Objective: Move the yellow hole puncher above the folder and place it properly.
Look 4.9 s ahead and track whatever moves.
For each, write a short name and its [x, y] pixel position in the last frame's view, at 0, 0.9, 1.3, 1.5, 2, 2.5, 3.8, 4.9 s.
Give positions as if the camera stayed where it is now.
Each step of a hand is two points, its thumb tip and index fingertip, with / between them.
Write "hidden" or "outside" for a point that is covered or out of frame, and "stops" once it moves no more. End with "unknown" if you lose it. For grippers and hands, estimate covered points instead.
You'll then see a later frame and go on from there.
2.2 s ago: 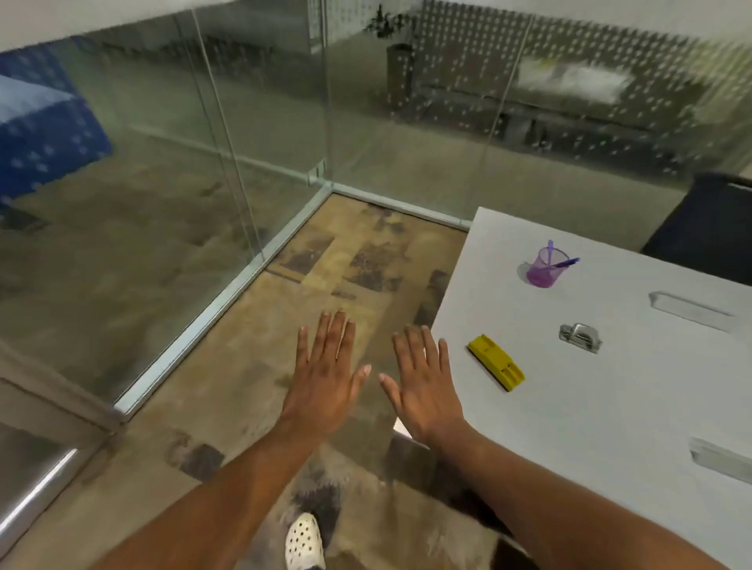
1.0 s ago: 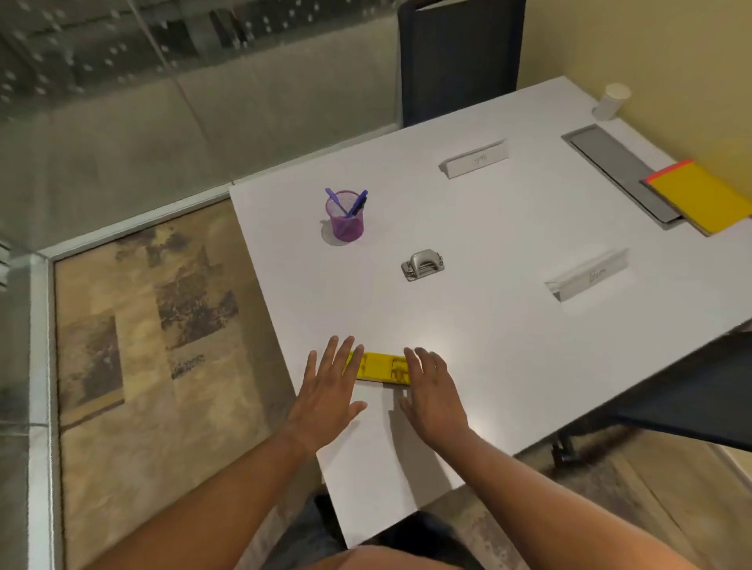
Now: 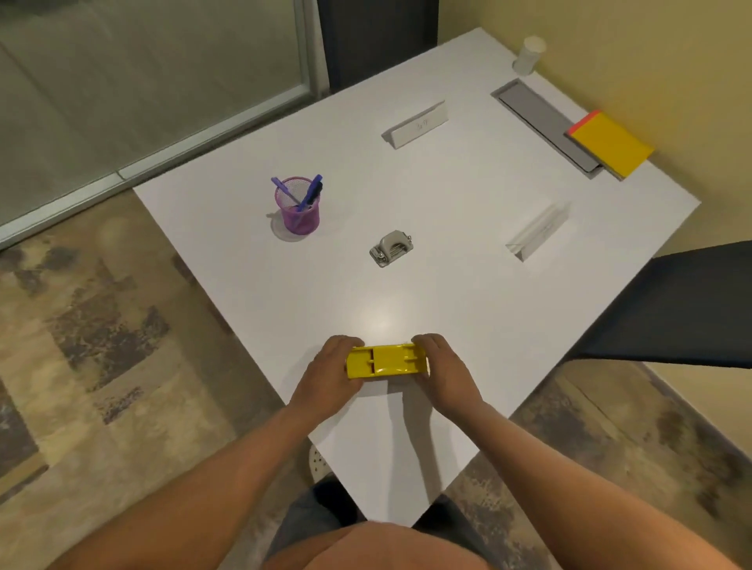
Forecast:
yellow hole puncher: [387, 361] [624, 546] outside outside outside outside outside [624, 105]
left hand: [362, 380]/[362, 347] [618, 540]/[607, 507] outside outside outside outside outside [648, 176]/[607, 160]
right hand: [418, 372]/[413, 345] outside/[668, 556] outside outside outside outside outside [631, 112]/[622, 99]

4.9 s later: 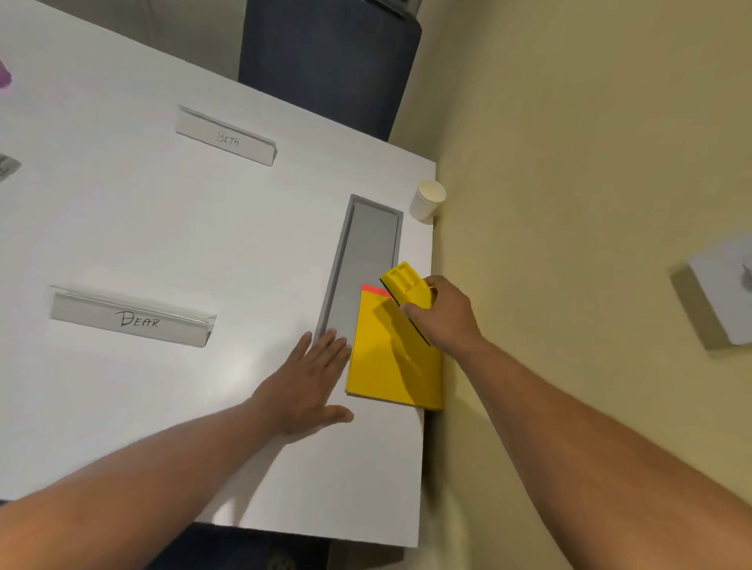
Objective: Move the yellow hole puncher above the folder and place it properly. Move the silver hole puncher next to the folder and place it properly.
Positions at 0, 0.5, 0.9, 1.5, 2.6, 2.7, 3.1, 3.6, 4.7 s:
yellow hole puncher: [410, 294] [398, 276] [392, 272] [395, 274] [406, 279] stops
left hand: [357, 410]/[349, 344] [356, 390]/[354, 338] [355, 390]/[353, 339] [355, 388]/[353, 338] [357, 373]/[361, 316] [351, 365]/[351, 300] [105, 323]/[64, 162] unknown
right hand: [402, 305]/[420, 287] [397, 294]/[403, 269] [393, 288]/[399, 263] [396, 293]/[404, 264] [381, 373]/[393, 330] [377, 376]/[392, 331] [190, 281]/[233, 189] unknown

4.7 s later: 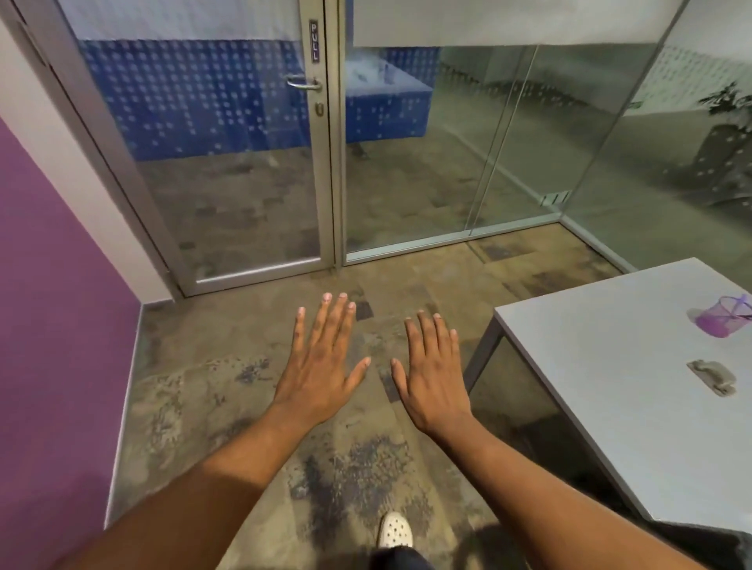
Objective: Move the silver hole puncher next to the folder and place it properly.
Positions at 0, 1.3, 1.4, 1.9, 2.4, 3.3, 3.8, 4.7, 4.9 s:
silver hole puncher: [712, 376] [712, 376] [712, 376] [712, 376] [712, 376] [712, 376] [712, 376] [716, 371] [720, 357]
left hand: [368, 356]/[346, 302] [450, 195]/[455, 174] [463, 192]/[470, 172] [544, 202]/[561, 190] [608, 226]/[636, 220] [670, 273]/[709, 279] [712, 325]/[737, 345] [731, 365]/[723, 364] [736, 350]/[740, 354]
right hand: [397, 356]/[413, 320] [465, 197]/[482, 188] [477, 194]/[496, 189] [560, 210]/[582, 213] [617, 236]/[642, 247] [677, 278]/[691, 302] [694, 329]/[717, 359] [711, 350]/[738, 384] [710, 336]/[742, 370]

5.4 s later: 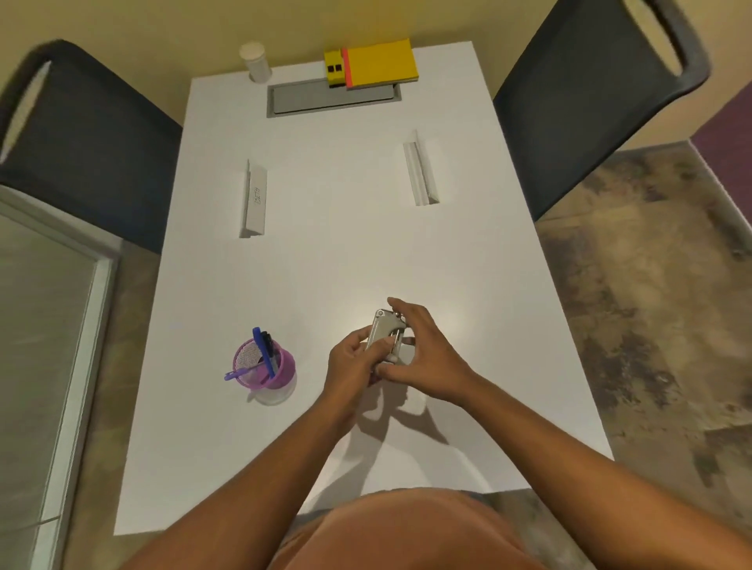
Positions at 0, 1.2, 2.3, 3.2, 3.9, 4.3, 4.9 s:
silver hole puncher: [387, 335] outside outside outside outside outside outside
left hand: [391, 341]/[391, 328] outside outside outside outside outside outside
right hand: [378, 366]/[388, 303] outside outside outside outside outside outside

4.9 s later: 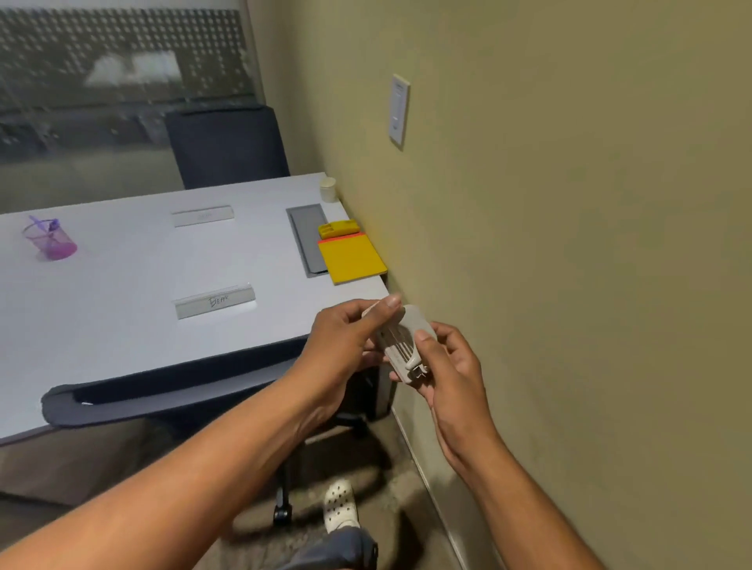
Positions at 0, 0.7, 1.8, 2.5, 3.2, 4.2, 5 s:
silver hole puncher: [403, 342] [314, 205] [329, 196] [330, 208] [329, 214] stops
left hand: [395, 297]/[402, 312] [325, 199]/[321, 198] [318, 264]/[316, 258] [314, 270]/[312, 261] stops
right hand: [420, 333]/[414, 325] [307, 229]/[310, 180] [325, 208]/[328, 194] [331, 218]/[326, 206] [334, 226]/[327, 212] stops

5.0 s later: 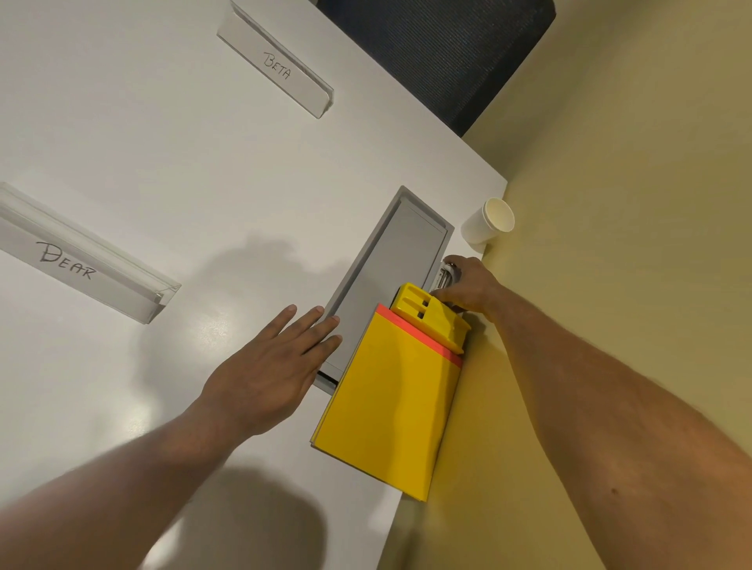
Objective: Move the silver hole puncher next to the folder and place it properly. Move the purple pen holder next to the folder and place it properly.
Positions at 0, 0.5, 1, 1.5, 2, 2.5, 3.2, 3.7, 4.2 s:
left hand: [316, 365]/[335, 334] [317, 364]/[335, 333] [316, 364]/[337, 333] [329, 384]/[345, 323] [299, 534]/[371, 364] unknown
right hand: [429, 296]/[446, 260] [428, 299]/[446, 264] [448, 253]/[468, 237] [367, 433]/[384, 389] outside/[438, 516] unknown

